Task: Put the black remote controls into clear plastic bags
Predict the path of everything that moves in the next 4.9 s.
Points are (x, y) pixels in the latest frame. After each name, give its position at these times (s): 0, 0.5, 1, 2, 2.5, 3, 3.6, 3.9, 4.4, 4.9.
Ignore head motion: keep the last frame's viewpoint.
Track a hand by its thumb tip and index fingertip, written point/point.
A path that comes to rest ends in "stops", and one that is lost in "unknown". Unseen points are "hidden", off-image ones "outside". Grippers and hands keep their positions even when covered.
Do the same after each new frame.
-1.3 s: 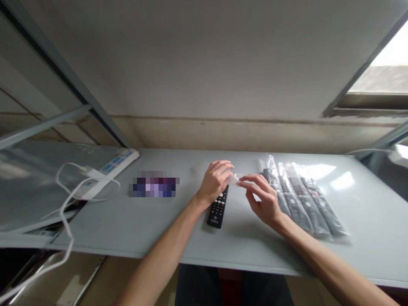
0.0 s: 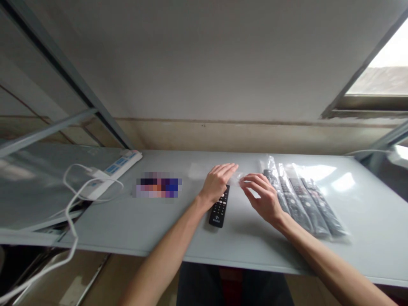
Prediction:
black remote control: (219, 205) (219, 205) (219, 205) (259, 177) (264, 170) (252, 176) (256, 168) (258, 172) (252, 174) (252, 174)
clear plastic bag: (215, 172) (217, 174) (220, 178) (213, 176) (210, 176) (207, 178) (207, 174) (206, 177) stops
left hand: (223, 177)/(239, 167) (235, 180)/(242, 172) (230, 179)/(239, 174) (228, 176)/(230, 173) (224, 174)/(229, 172) (232, 180)/(234, 176) (227, 176)/(232, 165) (229, 174)/(231, 161) (225, 179)/(233, 164) (226, 180)/(235, 166)
right hand: (244, 186)/(237, 187) (238, 193)/(229, 185) (231, 209)/(231, 206) (282, 165)/(276, 169) (292, 160)/(284, 165) (274, 164)/(270, 169) (280, 161)/(277, 165) (281, 162)/(278, 167) (273, 164)/(270, 168) (274, 165)/(273, 169)

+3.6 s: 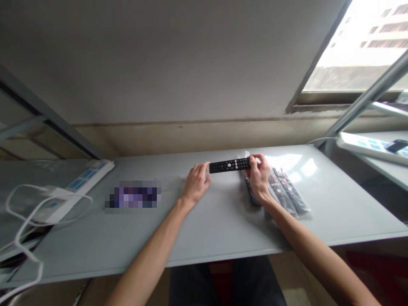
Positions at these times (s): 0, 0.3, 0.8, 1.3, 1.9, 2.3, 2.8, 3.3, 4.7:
black remote control: (231, 165) (233, 168) (228, 171) (228, 171) (238, 165) (236, 168) (235, 170) (220, 175) (211, 189)
left hand: (208, 176)/(211, 164) (209, 174)/(209, 160) (206, 179)/(212, 163) (207, 180)/(214, 165) (206, 175)/(210, 158) (209, 173)/(208, 163) (211, 177)/(211, 158) (199, 168)/(202, 171) (215, 180)/(217, 178)
right hand: (252, 156)/(250, 160) (253, 157)/(251, 161) (246, 159)/(244, 164) (247, 160)/(247, 165) (258, 155)/(256, 158) (256, 155)/(254, 160) (253, 157)/(251, 161) (237, 171)/(236, 164) (227, 179)/(219, 181)

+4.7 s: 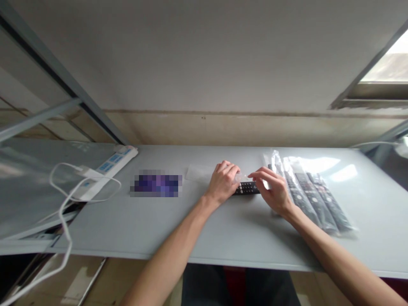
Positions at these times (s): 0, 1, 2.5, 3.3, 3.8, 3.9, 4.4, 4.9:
clear plastic bag: (215, 176) (214, 177) (217, 174) (220, 169) (215, 173) (215, 173) (214, 173) (208, 170)
left hand: (238, 178)/(240, 176) (242, 180)/(240, 177) (235, 172)/(239, 173) (226, 172)/(242, 161) (239, 179)/(244, 175) (239, 180)/(244, 175) (233, 175)/(236, 173) (232, 175)/(236, 168)
right hand: (256, 179)/(246, 180) (251, 183)/(240, 183) (250, 179)/(247, 183) (250, 181)/(245, 184) (241, 189)/(234, 182) (241, 190)/(234, 182) (253, 179)/(247, 177) (256, 194)/(257, 185)

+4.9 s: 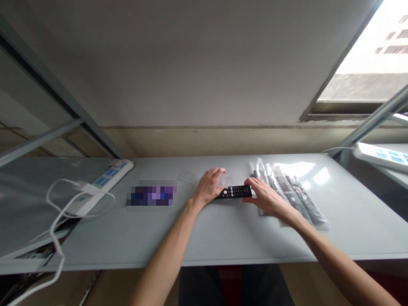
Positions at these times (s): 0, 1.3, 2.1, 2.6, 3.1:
black remote control: (232, 192) (247, 176) (230, 182) (229, 178) (213, 185)
clear plastic bag: (201, 178) (200, 178) (206, 182) (219, 184) (215, 185)
left hand: (223, 182)/(226, 175) (221, 178)/(223, 179) (231, 186)/(235, 180) (226, 184)/(227, 180) (233, 185)/(232, 177)
right hand: (244, 198)/(244, 189) (262, 165)/(259, 168) (243, 177)/(248, 176) (250, 171)/(249, 173) (241, 178)/(237, 186)

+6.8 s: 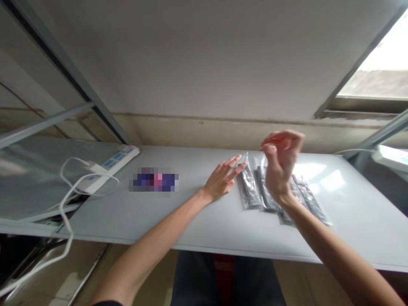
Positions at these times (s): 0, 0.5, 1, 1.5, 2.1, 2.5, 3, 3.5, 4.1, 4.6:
black remote control: (249, 186) (249, 187) (249, 187) (247, 186) (248, 186) (245, 186) (245, 185) (243, 187) (239, 188) (239, 186)
clear plastic bag: (248, 182) (249, 183) (249, 184) (247, 183) (247, 185) (244, 184) (244, 185) (241, 185) (238, 186) (238, 184)
left hand: (229, 178)/(245, 165) (227, 175)/(242, 162) (225, 172)/(239, 162) (222, 171)/(239, 163) (228, 177)/(245, 168) (224, 174)/(239, 160) (225, 175)/(240, 161) (226, 177)/(241, 162) (226, 179)/(241, 163) (225, 177)/(235, 159)

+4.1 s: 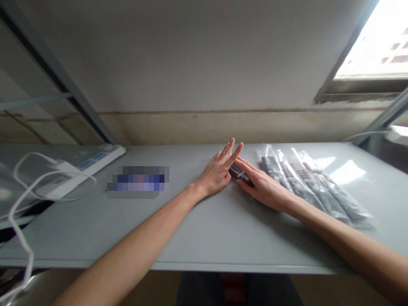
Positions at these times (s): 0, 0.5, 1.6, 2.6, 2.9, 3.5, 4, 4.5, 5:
black remote control: (243, 176) (242, 174) (234, 162) (234, 131) (230, 148) (211, 165) (215, 185) (212, 190) (212, 190)
clear plastic bag: (241, 173) (241, 172) (227, 159) (232, 134) (257, 112) (256, 146) (248, 153) (236, 158) (226, 160)
left hand: (226, 171)/(242, 145) (225, 170)/(235, 143) (217, 150)/(218, 150) (217, 147)/(216, 147) (221, 150)/(223, 152) (220, 148)/(214, 150) (222, 170)/(220, 159) (226, 175)/(224, 159) (223, 175)/(220, 158)
right hand: (241, 182)/(230, 155) (242, 181)/(233, 158) (243, 168)/(244, 154) (248, 93)/(251, 99) (289, 58)/(288, 69) (273, 142)/(285, 132) (256, 152)/(266, 129) (254, 150)/(260, 133) (235, 179)/(230, 166)

